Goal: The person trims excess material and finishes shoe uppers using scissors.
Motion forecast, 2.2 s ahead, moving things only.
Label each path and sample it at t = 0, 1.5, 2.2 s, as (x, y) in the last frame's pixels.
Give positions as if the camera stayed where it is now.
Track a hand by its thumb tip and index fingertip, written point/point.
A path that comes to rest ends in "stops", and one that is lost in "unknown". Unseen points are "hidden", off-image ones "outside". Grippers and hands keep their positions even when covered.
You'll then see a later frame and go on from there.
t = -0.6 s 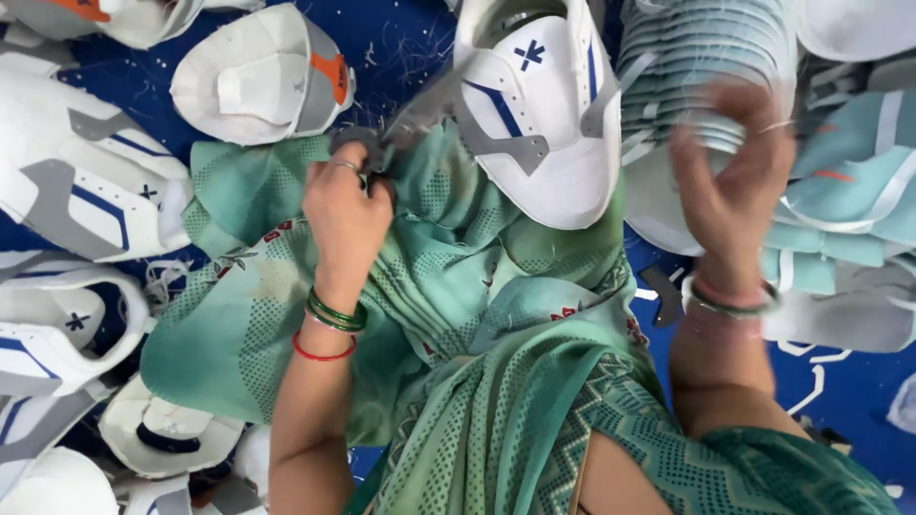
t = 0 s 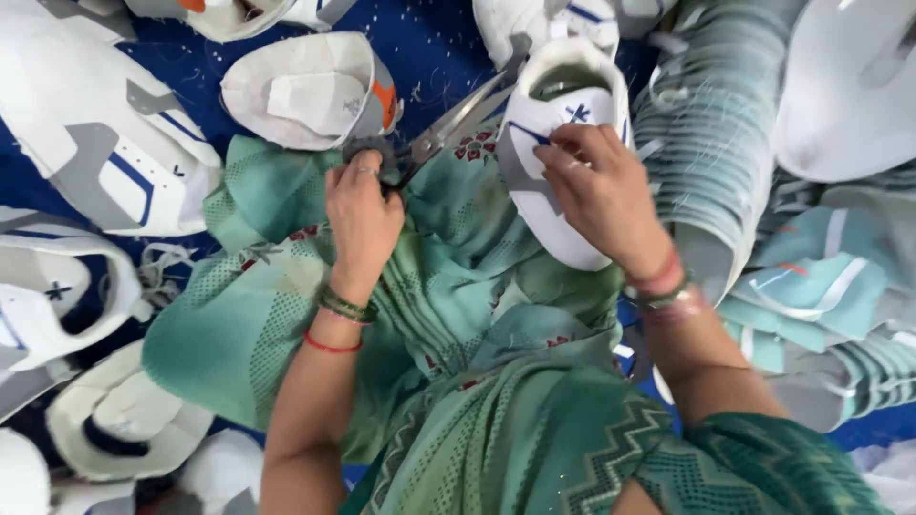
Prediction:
large metal scissors: (426, 145) (444, 160) (449, 164)
left hand: (387, 192)/(380, 160) (395, 193)/(394, 168) (411, 201)/(407, 162)
right hand: (548, 184)/(537, 168) (551, 141)/(554, 118) (569, 158)/(572, 133)

